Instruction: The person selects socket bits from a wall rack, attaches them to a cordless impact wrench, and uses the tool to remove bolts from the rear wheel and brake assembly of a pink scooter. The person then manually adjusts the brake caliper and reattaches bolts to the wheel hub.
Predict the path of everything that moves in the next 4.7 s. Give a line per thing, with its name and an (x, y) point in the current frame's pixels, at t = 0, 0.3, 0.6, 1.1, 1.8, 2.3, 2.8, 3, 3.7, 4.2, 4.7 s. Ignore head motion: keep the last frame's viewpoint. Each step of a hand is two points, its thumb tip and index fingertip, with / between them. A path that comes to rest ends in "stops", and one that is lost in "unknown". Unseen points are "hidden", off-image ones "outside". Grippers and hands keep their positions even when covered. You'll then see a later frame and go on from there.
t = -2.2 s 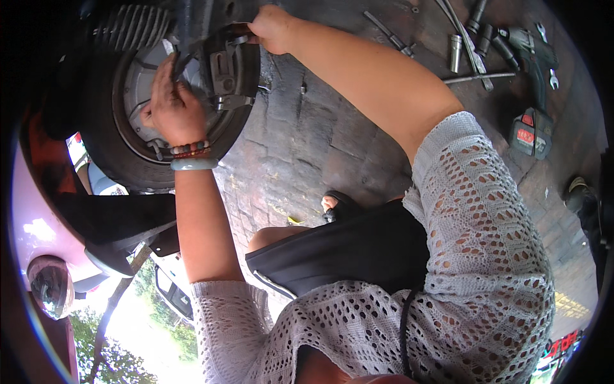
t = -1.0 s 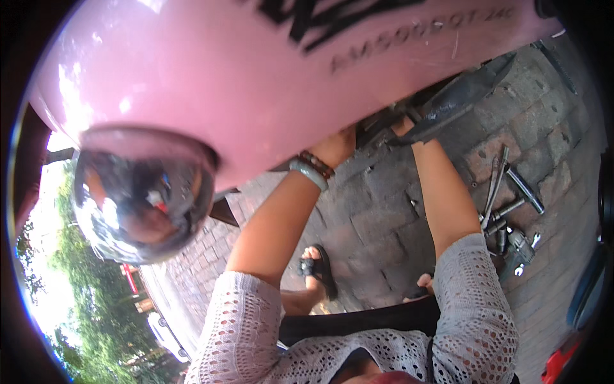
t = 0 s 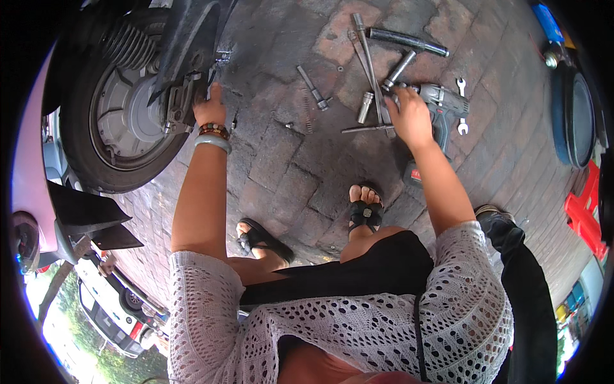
grey steel extension socket: (399, 70) (402, 64) (375, 47) (230, 76) (199, 78) (220, 80) (194, 79) (200, 77) (260, 69) (334, 47) (334, 47)
small steel bolt: hidden hidden hidden hidden hidden hidden hidden hidden (235, 72) (247, 80) (261, 89)
left hand: (211, 86)/(199, 88) (225, 98)/(211, 93) (218, 113)/(195, 104) (173, 132)/(165, 117) (144, 104)/(135, 85) (144, 104)/(134, 86) (143, 105)/(134, 85) (143, 105)/(133, 86) (144, 104)/(133, 86) (146, 105)/(135, 87) (219, 133)/(203, 114)
right hand: (386, 98)/(392, 90) (385, 69)/(405, 71) (364, 64)/(368, 65) (218, 96)/(230, 90) (198, 97)/(211, 93) (202, 98)/(212, 97) (189, 96)/(201, 94) (188, 98)/(199, 96) (264, 84)/(273, 77) (242, 78)/(242, 73) (262, 92)/(262, 87)

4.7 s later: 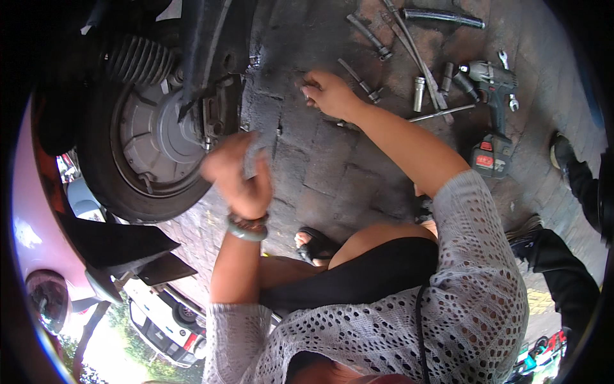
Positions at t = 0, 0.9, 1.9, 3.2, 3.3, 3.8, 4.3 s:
small steel bolt: (303, 88) hidden (388, 84) (402, 78) (399, 79) (393, 77) (397, 65)
left hand: (268, 142)/(246, 123) (351, 95)/(350, 98) (381, 90)/(376, 85) (395, 84)/(390, 79) (394, 86)/(387, 79) (387, 83)/(380, 77) (397, 49)/(389, 37)
right hand: (303, 92)/(302, 86) (382, 61)/(379, 55) (395, 83)/(388, 74) (406, 76)/(399, 72) (404, 73)/(402, 77) (473, 78)/(481, 81) (479, 110)/(481, 105)

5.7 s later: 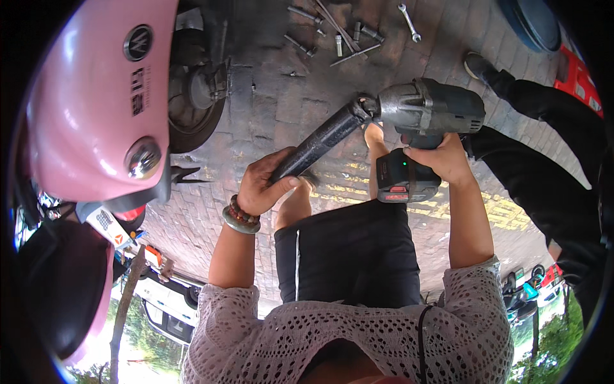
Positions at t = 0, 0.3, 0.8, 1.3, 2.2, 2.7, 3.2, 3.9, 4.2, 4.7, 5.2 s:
cordless impact wrench: (424, 121) (469, 146) (387, 247) (250, 337) (144, 318) (118, 296) (85, 230) (120, 122) (134, 105) stops
long thick black socket: (319, 142) (322, 212) (258, 324) (207, 347) (105, 295) (94, 275) (81, 210) (131, 113) (148, 100) (153, 95) (153, 93)
left hand: (297, 179)/(296, 153) (281, 249)/(300, 210) (219, 333)/(221, 301) (206, 346)/(209, 345) (142, 328)/(126, 302) (121, 298)/(119, 284) (93, 236)/(92, 215) (125, 129)/(133, 116) (136, 112)/(147, 103) (138, 105)/(147, 99) (142, 106)/(148, 95)
right hand: (409, 150)/(410, 130) (458, 180)/(456, 137) (380, 277)/(367, 245) (259, 343)/(252, 330) (158, 307)/(131, 303) (122, 287)/(114, 277) (88, 202)/(91, 201) (132, 106)/(139, 108) (143, 96)/(148, 95) (144, 91)/(148, 92) (153, 93)/(156, 91)

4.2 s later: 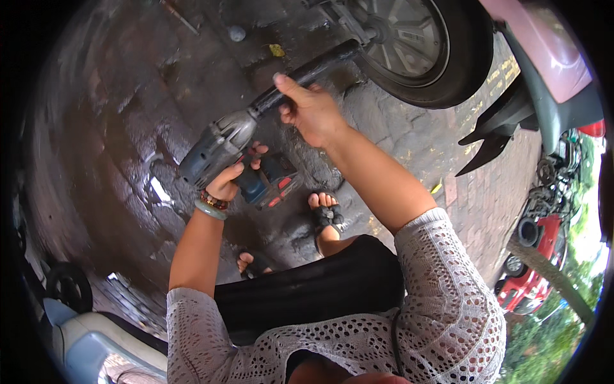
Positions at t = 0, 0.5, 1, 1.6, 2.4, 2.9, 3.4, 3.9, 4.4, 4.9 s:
cordless impact wrench: (224, 152) (215, 147) (221, 143) (219, 147) (221, 145) (210, 156) (206, 183) (201, 148) (198, 141) (198, 141)
long thick black socket: (307, 75) (299, 77) (304, 70) (303, 69) (301, 69) (288, 81) (270, 92) (237, 106) (227, 117) (227, 117)
left hand: (240, 165)/(252, 141) (228, 159)/(241, 143) (244, 150)/(245, 127) (244, 150)/(239, 127) (246, 155)/(247, 134) (232, 166)/(233, 144) (216, 181)/(220, 167) (216, 168)/(213, 167) (281, 138)/(267, 133) (313, 143)/(297, 126)
right hand: (279, 79)/(281, 88) (273, 74)/(272, 87) (303, 68)/(290, 79) (333, 85)/(315, 92) (311, 57)/(299, 57) (293, 67)/(284, 70) (269, 77)/(267, 86) (249, 133)/(238, 116) (354, 157)/(354, 143) (450, 159)/(450, 156)

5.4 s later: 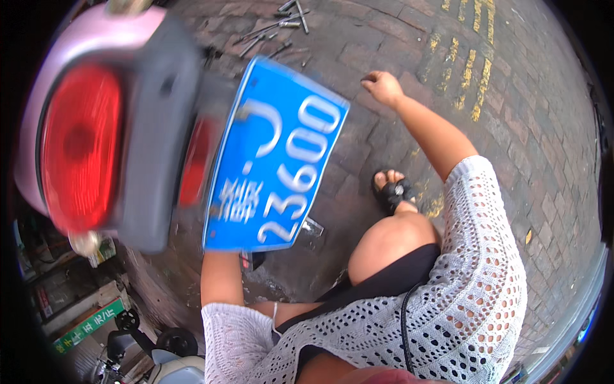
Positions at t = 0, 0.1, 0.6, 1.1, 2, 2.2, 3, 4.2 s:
cordless impact wrench: (215, 243) (215, 243) (215, 243) (215, 243) (215, 243) (215, 243) (215, 243) (225, 259)
slim dark extension socket: (280, 50) (280, 50) (280, 50) (279, 51) hidden hidden hidden (216, 211)
left hand: (220, 177)/(215, 171) (209, 180)/(211, 176) (209, 228)/(212, 229) (208, 224)/(211, 228) (204, 196)/(205, 200) (206, 174)/(204, 176) (209, 176)/(214, 170) (245, 255)/(235, 246)
right hand: (365, 84)/(367, 80) (366, 81)/(368, 78) (317, 59)/(315, 50) (293, 52)/(291, 50) (336, 162)/(329, 163) (330, 202)/(331, 200) (281, 248)/(294, 247) (218, 199)/(219, 201)

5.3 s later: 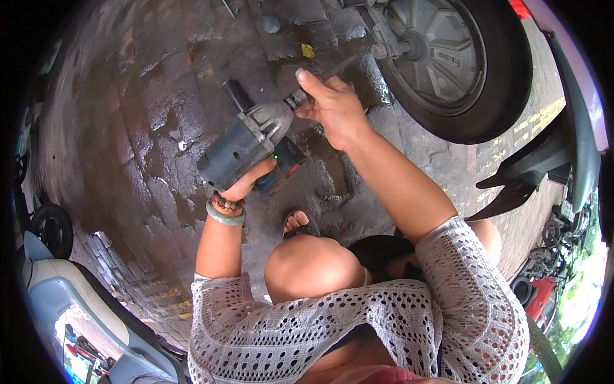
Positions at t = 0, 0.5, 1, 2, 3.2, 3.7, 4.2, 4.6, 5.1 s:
cordless impact wrench: (248, 149) (256, 88) (256, 82) (263, 80) (241, 125) (216, 174) (223, 127) (218, 123) (218, 123)
slim dark extension socket: (324, 82) (343, 34) (348, 35) (345, 36) (311, 64) (294, 71) (263, 92) stops
left hand: (268, 161)/(265, 132) (279, 113)/(283, 84) (274, 110)/(279, 82) (278, 108)/(284, 84) (266, 147)/(266, 118) (231, 176)/(235, 166) (237, 154)/(221, 148) (235, 155)/(219, 149) (384, 65)/(355, 21)
right hand: (302, 70)/(300, 82) (316, 28)/(321, 43) (322, 25)/(322, 43) (348, 54)/(328, 63) (304, 56)/(293, 62) (290, 80)/(287, 89) (307, 75)/(313, 66) (309, 74)/(313, 70) (326, 127)/(326, 121)

